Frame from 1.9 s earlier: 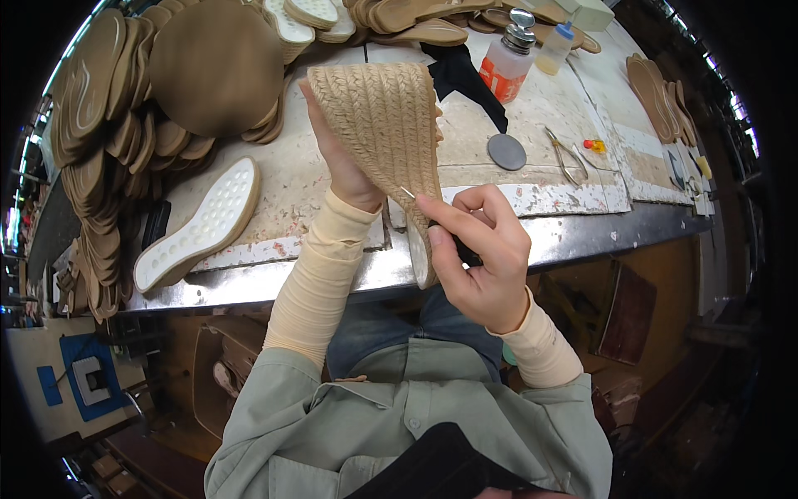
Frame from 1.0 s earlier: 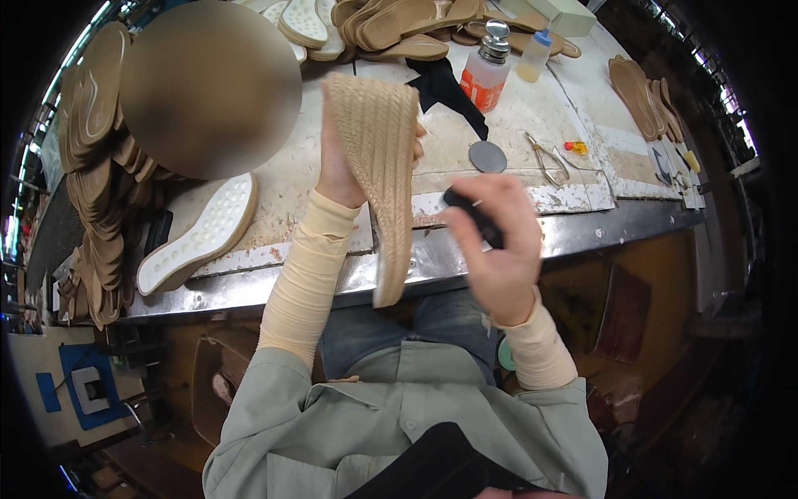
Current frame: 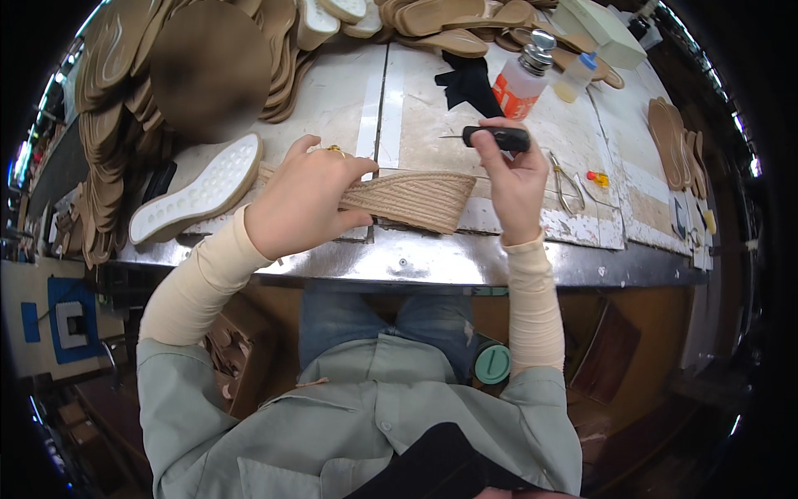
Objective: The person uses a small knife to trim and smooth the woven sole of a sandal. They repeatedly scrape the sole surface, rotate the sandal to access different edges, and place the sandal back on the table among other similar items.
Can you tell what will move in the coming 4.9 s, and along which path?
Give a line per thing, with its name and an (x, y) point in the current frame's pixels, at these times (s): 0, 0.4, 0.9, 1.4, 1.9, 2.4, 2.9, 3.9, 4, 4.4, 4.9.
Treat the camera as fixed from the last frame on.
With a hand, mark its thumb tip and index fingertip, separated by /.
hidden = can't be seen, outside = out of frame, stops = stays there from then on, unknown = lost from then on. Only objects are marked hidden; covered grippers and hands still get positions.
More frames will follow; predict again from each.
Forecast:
black-handled awl-like knife: (493, 137) (450, 156) (446, 169) (448, 157) (444, 158) (442, 156) (437, 157) (435, 167) (434, 167) (441, 161) (507, 124)
left hand: (362, 223)/(370, 175) (379, 214)/(385, 181) (383, 217)/(391, 185) (384, 199)/(387, 180) (383, 195)/(384, 183) (376, 210)/(383, 183) (373, 187)/(381, 186) (373, 187)/(383, 185) (376, 187)/(384, 183) (379, 185)/(387, 181) (393, 196)/(390, 181)
right hand: (473, 137)/(481, 125) (417, 177)/(425, 152) (411, 191)/(422, 166) (413, 179)/(424, 158) (407, 181)/(422, 160) (406, 179)/(419, 157) (402, 180)/(416, 157) (401, 192)/(411, 167) (401, 192)/(410, 169) (406, 184)/(418, 162) (486, 124)/(483, 111)

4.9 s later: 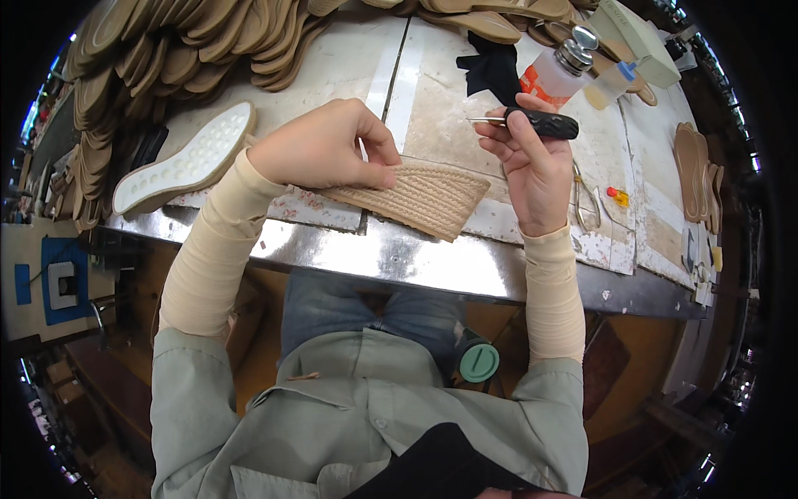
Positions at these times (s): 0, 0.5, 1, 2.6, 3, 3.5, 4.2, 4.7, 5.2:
woven wedge sandal sole: (380, 192) (379, 193) (378, 191) (379, 201) (379, 197) (377, 197) (383, 193) (390, 199) (373, 175)
black-handled awl-like knife: (534, 124) (481, 165) (527, 172) (515, 190) (519, 181) (518, 207) (537, 189) (560, 196) (518, 229)
left hand: (393, 187)/(392, 169) (393, 198)/(401, 170) (398, 186)/(406, 165) (435, 194)/(439, 181) (435, 192)/(435, 181) (442, 190)/(441, 183) (454, 212)/(464, 165) (424, 246)/(471, 188) (450, 218)/(452, 196)
right hand: (509, 120)/(508, 104) (436, 179)/(453, 157) (492, 171)/(508, 157) (473, 189)/(496, 172) (484, 179)/(502, 165) (466, 196)/(499, 184) (514, 186)/(519, 172) (543, 188)/(547, 172) (494, 214)/(516, 209)

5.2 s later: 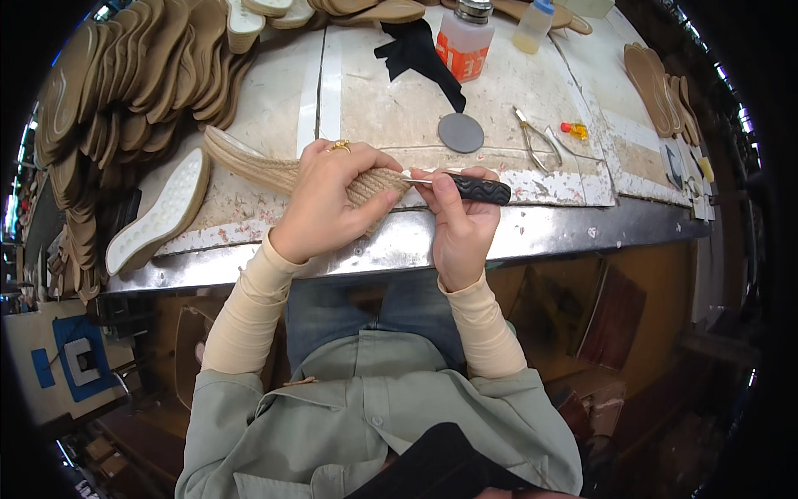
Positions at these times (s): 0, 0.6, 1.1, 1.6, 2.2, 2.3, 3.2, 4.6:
right hand: (439, 181)/(462, 170) (431, 191)/(455, 181) (427, 193)/(459, 179) (429, 193)/(459, 180) (426, 194)/(456, 181) (424, 196)/(455, 182) (427, 191)/(454, 179) (430, 185)/(452, 174)

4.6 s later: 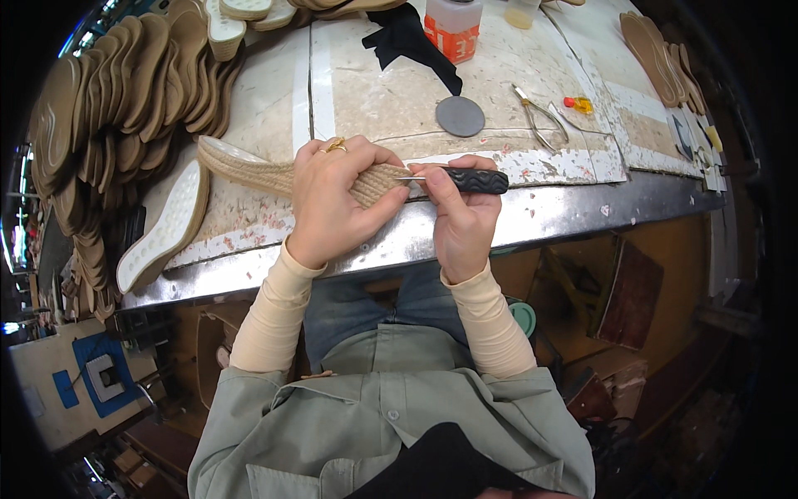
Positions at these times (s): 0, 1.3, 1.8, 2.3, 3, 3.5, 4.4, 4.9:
woven wedge sandal sole: (308, 178) (376, 194) (343, 202) (340, 206) (346, 203) (344, 202) (342, 202) (355, 196)
black-handled awl-like knife: (465, 181) (466, 195) (361, 196) (352, 196) (357, 191) (349, 186) (354, 177) (388, 180)
left hand: (401, 195)/(390, 170) (370, 261)/(314, 191) (321, 226)/(315, 200) (321, 228)/(317, 198) (316, 226)/(317, 203) (323, 227)/(319, 200) (320, 224)/(321, 200) (328, 220)/(330, 190)
right hand: (431, 173)/(454, 160) (443, 199)/(459, 166) (327, 215)/(351, 173) (323, 215)/(339, 178) (322, 214)/(345, 169) (316, 208)/(330, 170) (322, 203)/(344, 159) (351, 198)/(378, 163)

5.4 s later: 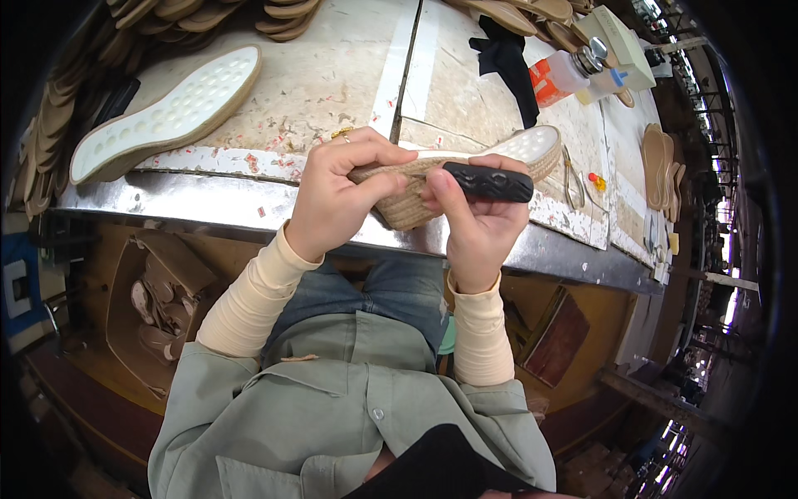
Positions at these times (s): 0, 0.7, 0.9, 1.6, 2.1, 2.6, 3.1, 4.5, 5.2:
woven wedge sandal sole: (446, 178) (456, 171) (460, 173) (461, 172) (464, 171) (463, 172) (467, 173) stops
black-handled awl-like knife: (483, 182) (504, 186) (548, 216) (507, 184) (543, 183) (513, 182) (535, 189) (541, 188) (544, 190)
left hand: (397, 183)/(411, 159) (415, 175)/(432, 149) (419, 175)/(438, 148) (427, 160)/(444, 146) (426, 155)/(442, 144) (443, 163)/(446, 146) (450, 163)/(458, 150) (470, 171)/(470, 148) (473, 172)/(479, 158)
right hand: (434, 179)/(472, 160) (468, 174)/(497, 162) (501, 184)/(546, 188) (450, 176)/(482, 160) (498, 173)/(529, 160) (459, 173)/(493, 160) (488, 178)/(522, 167) (495, 178)/(530, 166) (496, 179)/(534, 165)

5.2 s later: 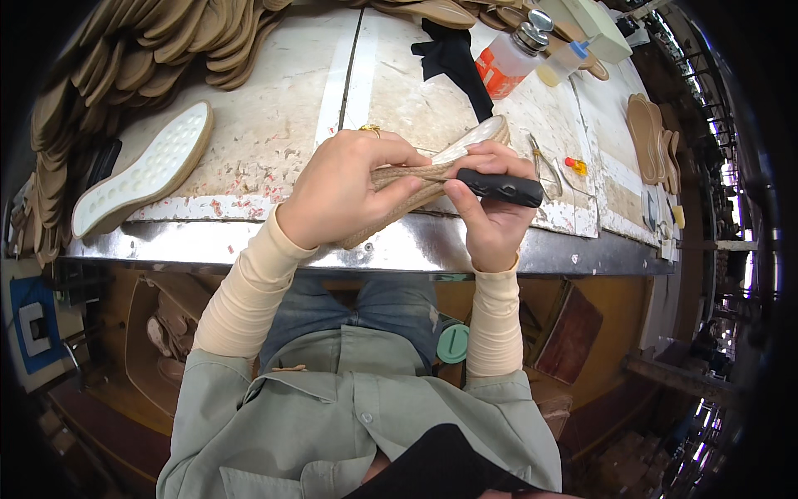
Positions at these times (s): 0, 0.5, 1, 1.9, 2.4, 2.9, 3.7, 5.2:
woven wedge sandal sole: (418, 183) (419, 184) (423, 185) (420, 184) (425, 187) (315, 180) (79, 215) (79, 215)
black-handled awl-like knife: (494, 187) (498, 185) (516, 186) (507, 171) (549, 189) (540, 191) (525, 231) (519, 211)
left hand: (415, 183)/(423, 167) (419, 181)/(428, 168) (421, 177)/(426, 164) (431, 183)/(426, 161) (381, 227)/(380, 167) (285, 230)/(288, 176) (207, 111)/(219, 61) outside
right hand: (440, 186)/(478, 163) (448, 186)/(486, 163) (466, 185)/(503, 166) (461, 175)/(493, 153) (529, 181)/(541, 171) (523, 185)/(533, 174) (498, 223)/(517, 217) (494, 201)/(507, 196)

